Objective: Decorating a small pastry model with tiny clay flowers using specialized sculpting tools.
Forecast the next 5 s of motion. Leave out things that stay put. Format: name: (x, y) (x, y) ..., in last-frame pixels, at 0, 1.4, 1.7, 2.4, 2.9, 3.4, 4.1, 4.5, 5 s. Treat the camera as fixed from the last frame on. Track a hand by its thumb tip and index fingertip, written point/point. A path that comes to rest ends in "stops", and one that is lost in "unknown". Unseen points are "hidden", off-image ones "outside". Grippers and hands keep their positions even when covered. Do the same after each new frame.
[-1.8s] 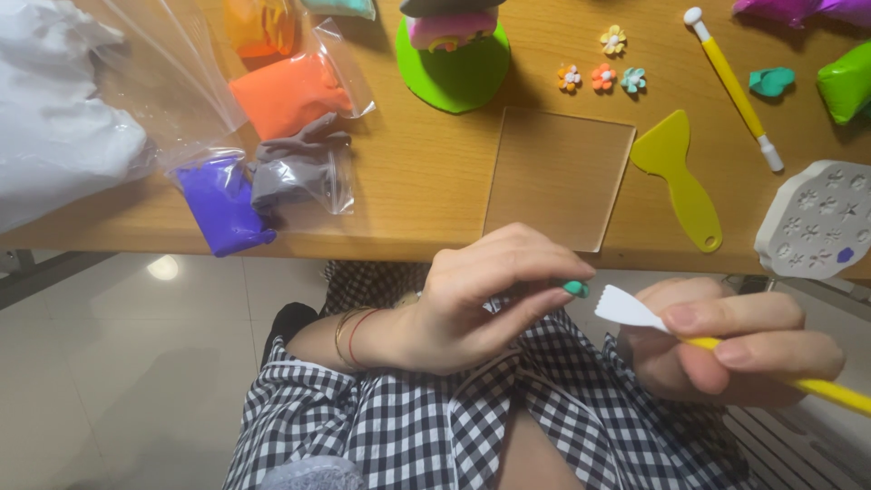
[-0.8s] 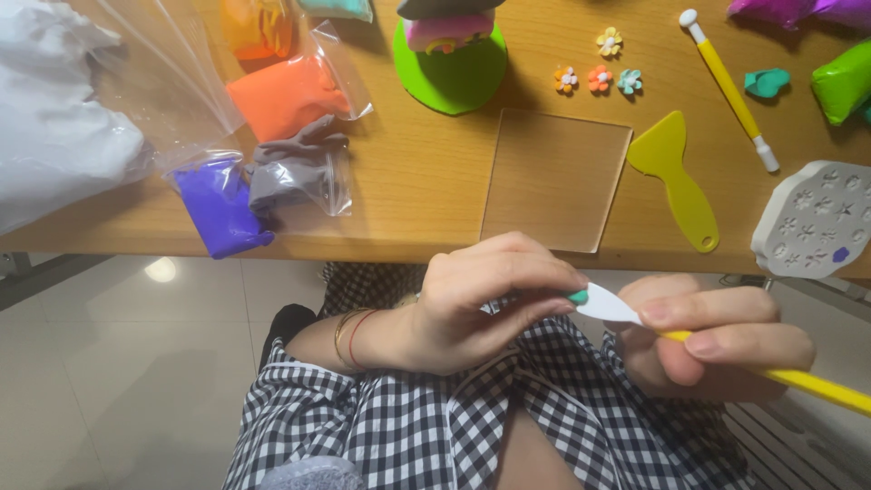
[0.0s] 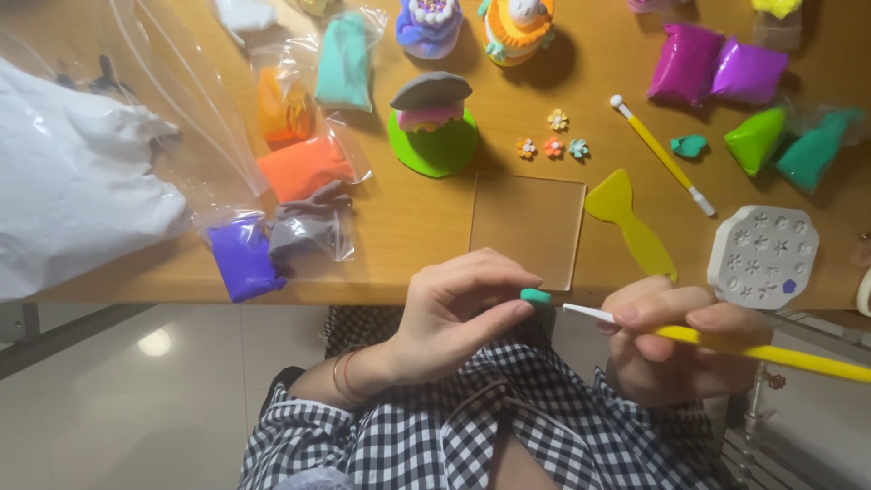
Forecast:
yellow sculpting tool with flat white blade: (742, 348) (726, 326) (710, 332) (706, 336) (709, 340) (700, 356) (690, 343) (690, 368) (672, 380)
right hand: (653, 340)/(698, 324) (661, 317)/(679, 305) (642, 324)/(659, 309) (633, 326)/(660, 313) (645, 332)/(667, 318) (630, 336)/(650, 327) (616, 332)/(638, 317) (615, 345)/(645, 333) (594, 346)/(619, 340)

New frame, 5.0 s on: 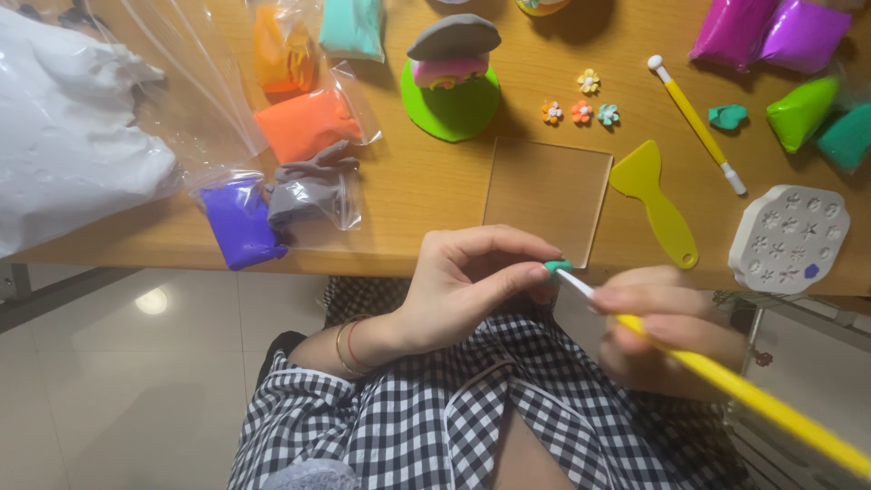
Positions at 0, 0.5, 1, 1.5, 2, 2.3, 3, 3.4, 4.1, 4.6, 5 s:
yellow sculpting tool with flat white blade: (714, 374) (688, 385) (746, 352) (672, 368) (623, 385) (710, 328) (726, 374) (589, 287) (591, 284) (592, 283) (600, 288)
small teal clay leaf piece: (557, 267) (556, 259) (548, 247) (541, 242) (546, 246) (547, 241) (543, 250) (533, 244) (521, 239) (519, 238) (526, 254)
left hand: (542, 276)/(553, 258) (540, 272)/(548, 252) (527, 248)/(543, 234) (540, 256)/(532, 214) (545, 259)/(542, 228) (532, 253)/(544, 230) (534, 268)/(543, 239) (534, 262)/(533, 224) (525, 257)/(522, 217) (527, 254)/(522, 216) (514, 266)/(520, 240)
right hand: (627, 333)/(656, 328) (606, 334)/(642, 337) (677, 317)/(705, 316) (595, 324)/(622, 328) (559, 320)/(586, 341) (656, 310)/(672, 306) (642, 326)/(641, 318) (581, 291)/(579, 270) (599, 276)/(587, 273) (599, 277)/(591, 270) (603, 298)/(606, 273)

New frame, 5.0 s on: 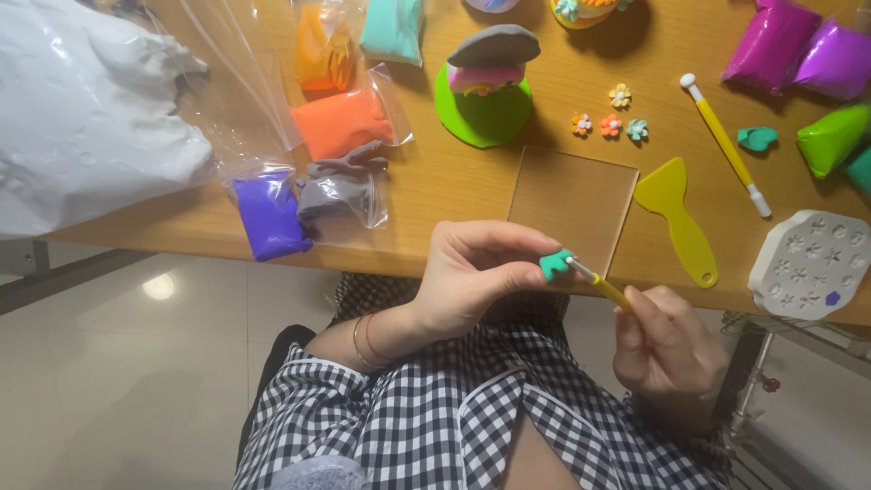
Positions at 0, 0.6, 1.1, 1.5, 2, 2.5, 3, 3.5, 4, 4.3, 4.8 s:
yellow sculpting tool with flat white blade: (623, 302) (620, 304) (622, 305) (625, 307) (648, 299) (633, 283) (613, 238) (584, 256) (587, 202) (560, 225) (568, 222)
small teal clay leaf piece: (555, 264) (553, 263) (552, 263) (555, 264) (557, 265) (583, 280) (561, 259) (543, 254) (521, 234) (511, 223) (529, 216)
left hand: (543, 275)/(550, 250) (541, 275)/(553, 249) (542, 275)/(552, 250) (545, 270)/(571, 257) (546, 270)/(571, 260) (587, 288)/(588, 264) (562, 269)/(558, 250) (543, 259)/(545, 240) (513, 243)/(518, 225) (504, 236)/(507, 216) (519, 228)/(520, 209)
right hand: (626, 313)/(631, 288) (624, 324)/(625, 293) (630, 325)/(629, 296) (635, 330)/(632, 298) (647, 314)/(643, 296) (577, 296)/(591, 256) (562, 276)/(570, 236) (545, 256)/(553, 245) (608, 223)/(598, 199) (580, 236)/(576, 211) (660, 114)/(654, 95)

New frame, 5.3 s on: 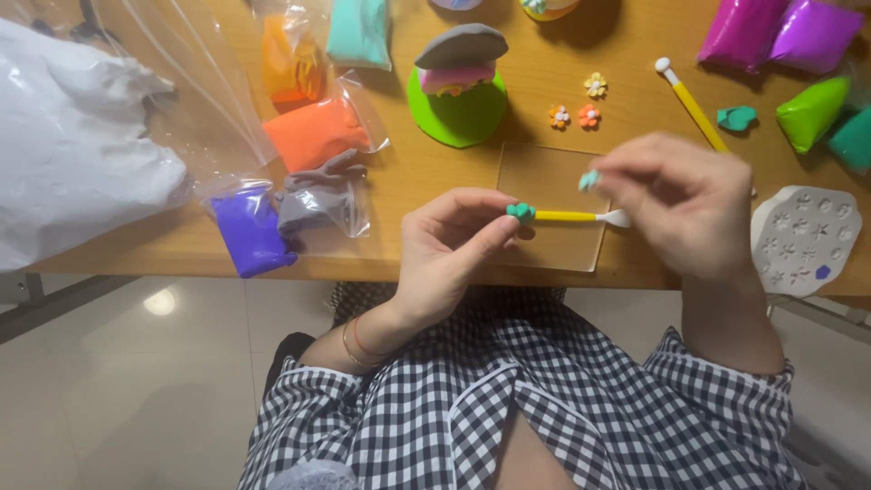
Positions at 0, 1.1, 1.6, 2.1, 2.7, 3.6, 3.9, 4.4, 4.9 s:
small teal clay leaf piece: (521, 211) (518, 223) (523, 217) (532, 230) (536, 242) (538, 250) (539, 251) (537, 252) (534, 257)
light blue clay flower: (589, 181) hidden (628, 111) stops
coral clay flower: (589, 117) (589, 117) (588, 152) (548, 242) (565, 243) (560, 245) (560, 246) (557, 245) (547, 251)
left hand: (512, 224)/(510, 207) (508, 237)/(512, 215) (514, 232)/(518, 210) (524, 246)/(529, 223) (529, 257)/(532, 236) (529, 262)/(532, 243) (528, 263)/(532, 241) (527, 263)/(532, 241) (536, 280)/(536, 241)
right hand: (592, 176)/(593, 168) (619, 103)/(615, 92) (585, 145)/(593, 148) (551, 250)/(557, 229) (567, 254)/(576, 234) (560, 256)/(573, 237) (554, 259)/(569, 241) (568, 258)/(567, 234) (556, 260)/(555, 241)

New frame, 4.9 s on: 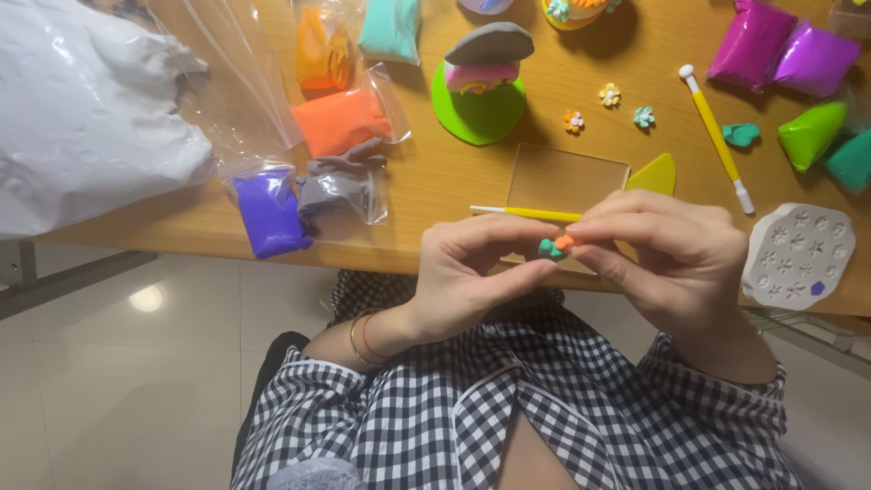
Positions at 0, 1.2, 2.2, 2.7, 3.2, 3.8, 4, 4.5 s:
small teal clay leaf piece: (550, 249) (496, 197) hidden hidden hidden hidden hidden (461, 119)
coral clay flower: (563, 242) (505, 189) (462, 106) stops
left hand: (550, 271)/(552, 233) (502, 217)/(492, 189) (459, 110)/(457, 109) (466, 108)/(458, 98) (459, 106)/(451, 118) (458, 105)/(447, 121) (457, 102)/(445, 120) (478, 141)/(457, 128)
right hand: (572, 251)/(572, 233) (512, 200)/(507, 188) (539, 116)/(533, 110) (539, 120)/(536, 116) (538, 120)/(535, 117) (541, 120)/(535, 116) (540, 122)/(535, 116) (608, 108)/(604, 97)

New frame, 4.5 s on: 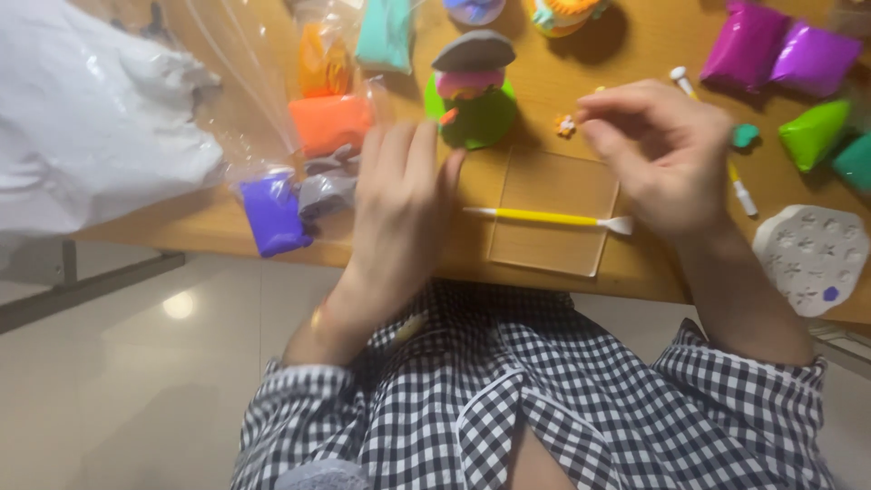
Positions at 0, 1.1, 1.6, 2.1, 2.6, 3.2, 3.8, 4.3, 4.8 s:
left hand: (459, 150)/(441, 138) (440, 237)/(437, 227) (448, 225)/(443, 212) (443, 220)/(443, 218) (438, 217)/(441, 213) (464, 229)/(461, 219) (447, 185)/(443, 172) (420, 63)/(431, 38) (458, 77)/(423, 60)
right hand: (587, 116)/(582, 107) (616, 99)/(613, 81) (462, 135)/(445, 116) (445, 117)/(445, 117) (447, 122)/(439, 113) (578, 225)/(583, 199) (607, 213)/(610, 196) (536, 59)/(525, 27) (526, 59)/(526, 44)

